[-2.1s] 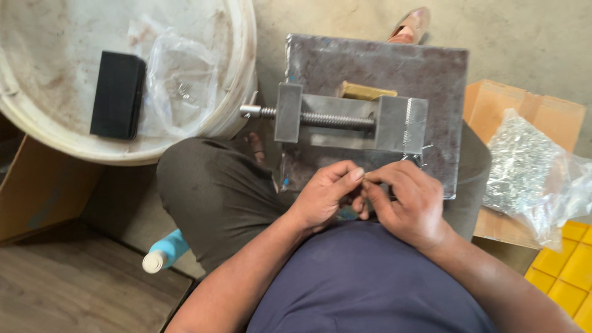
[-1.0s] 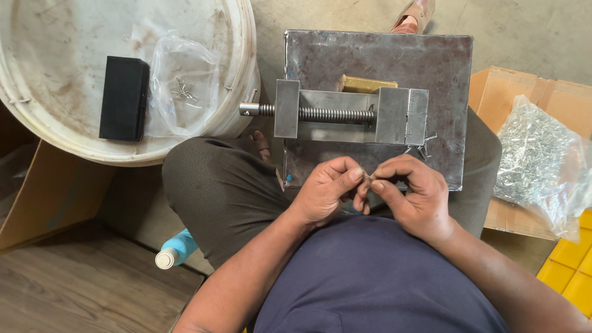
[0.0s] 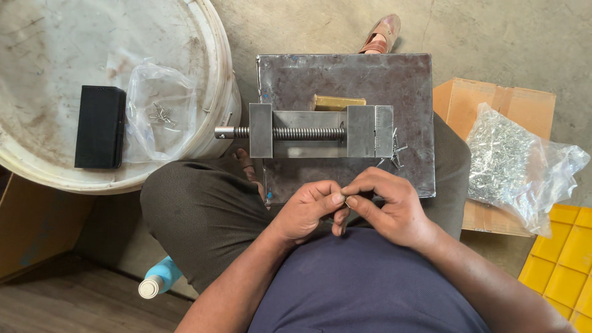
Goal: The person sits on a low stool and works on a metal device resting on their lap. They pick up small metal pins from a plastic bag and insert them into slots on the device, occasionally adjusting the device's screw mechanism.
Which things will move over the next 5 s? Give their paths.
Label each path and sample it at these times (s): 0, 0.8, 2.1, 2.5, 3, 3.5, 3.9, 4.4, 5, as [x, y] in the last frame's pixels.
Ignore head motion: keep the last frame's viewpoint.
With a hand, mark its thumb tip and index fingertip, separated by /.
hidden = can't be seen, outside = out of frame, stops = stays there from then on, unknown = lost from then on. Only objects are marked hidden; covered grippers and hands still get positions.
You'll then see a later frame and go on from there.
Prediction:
small metal pin: [344, 197] [345, 192] [376, 154] [375, 153] hidden hidden hidden hidden hidden
small metal pin: hidden hidden [334, 183] [333, 183] [340, 187] [342, 198] [345, 193] [340, 185] [345, 191]
left hand: [340, 194]/[342, 209] [339, 189]/[338, 195] [325, 184]/[328, 193] [324, 184]/[329, 192] [328, 184]/[334, 193] [337, 195]/[343, 207] [340, 192]/[345, 203] [337, 189]/[347, 198] [338, 191]/[342, 204]
right hand: [353, 199]/[351, 193] [352, 198]/[347, 202] [387, 160]/[387, 152] [385, 162]/[383, 151] [360, 191]/[362, 178] [345, 203]/[350, 195] [347, 197]/[354, 191] [344, 199]/[346, 186] [348, 196]/[351, 192]

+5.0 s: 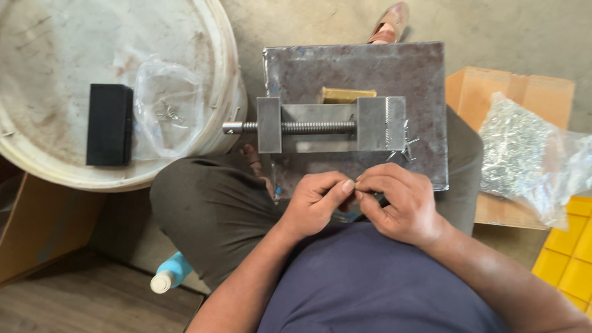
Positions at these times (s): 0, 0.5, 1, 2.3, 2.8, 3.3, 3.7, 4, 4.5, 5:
small metal pin: [356, 183] [393, 149] [386, 146] hidden hidden hidden hidden hidden hidden hidden
small metal pin: hidden hidden hidden hidden hidden [376, 182] [378, 189] [380, 188] [378, 192] [399, 152]
left hand: [349, 183]/[353, 196] [355, 191]/[354, 196] [357, 192]/[353, 195] [366, 188]/[357, 187] [376, 196]/[366, 188] [386, 189]/[383, 175] [378, 190]/[375, 185] [382, 193]/[381, 188] [376, 193]/[374, 194] [370, 184]/[371, 189]
right hand: [360, 188]/[363, 184] [403, 151]/[411, 146] [397, 148]/[400, 142] [402, 161]/[406, 148] [398, 159]/[401, 154] [385, 182]/[381, 185] [388, 185]/[384, 191] [393, 181]/[388, 191] [383, 197]/[385, 189] [411, 152]/[415, 146]

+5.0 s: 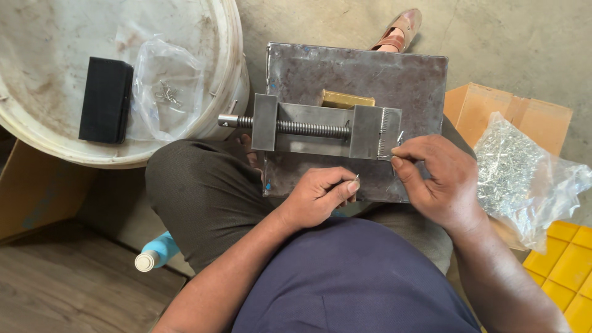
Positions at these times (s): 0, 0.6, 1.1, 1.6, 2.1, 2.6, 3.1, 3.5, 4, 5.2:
small metal pin: [357, 178] [356, 178] [357, 177] [358, 190] [383, 178] [381, 162] [378, 162] [378, 159] hidden hidden
left hand: [356, 185]/[357, 190] [355, 185]/[357, 192] [355, 185]/[357, 191] [357, 197]/[356, 207] [354, 189]/[357, 192] [369, 179]/[343, 165] [371, 169]/[347, 137] [378, 166]/[357, 141] [376, 163]/[343, 120] [383, 168]/[354, 133]
right hand: [397, 157]/[401, 151] [390, 159]/[393, 151] [386, 161]/[385, 150] [368, 199]/[366, 184] [384, 179]/[390, 174] [387, 166]/[392, 157] [384, 167]/[385, 157] [384, 164]/[385, 154] [434, 143]/[440, 137] [408, 160]/[411, 155]

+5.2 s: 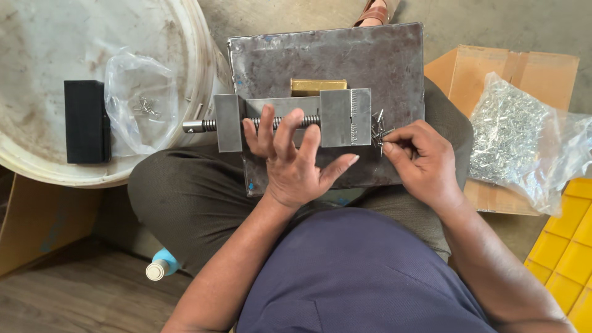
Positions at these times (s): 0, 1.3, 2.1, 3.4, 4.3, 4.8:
small metal pin: [381, 148] [358, 185] [363, 140] [356, 126] hidden hidden
left hand: [356, 158]/[317, 128] [355, 191]/[344, 186] [355, 157]/[318, 130] [354, 159]/[314, 125] [347, 157]/[305, 124] [349, 158]/[310, 128]
right hand: [387, 145]/[389, 139] [371, 189]/[366, 181] [374, 143]/[378, 135] [372, 134]/[368, 123] [384, 130]/[383, 122] [402, 120]/[408, 120]

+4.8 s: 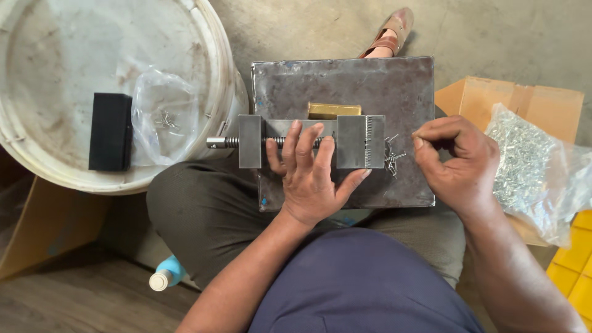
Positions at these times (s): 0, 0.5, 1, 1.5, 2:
small metal pin: [413, 136] [371, 142] [369, 145] [368, 140] hidden
right hand: [419, 138]/[425, 138] [385, 147]/[399, 137] [381, 148]/[392, 140] [388, 150]/[394, 136] [412, 142]/[412, 132]

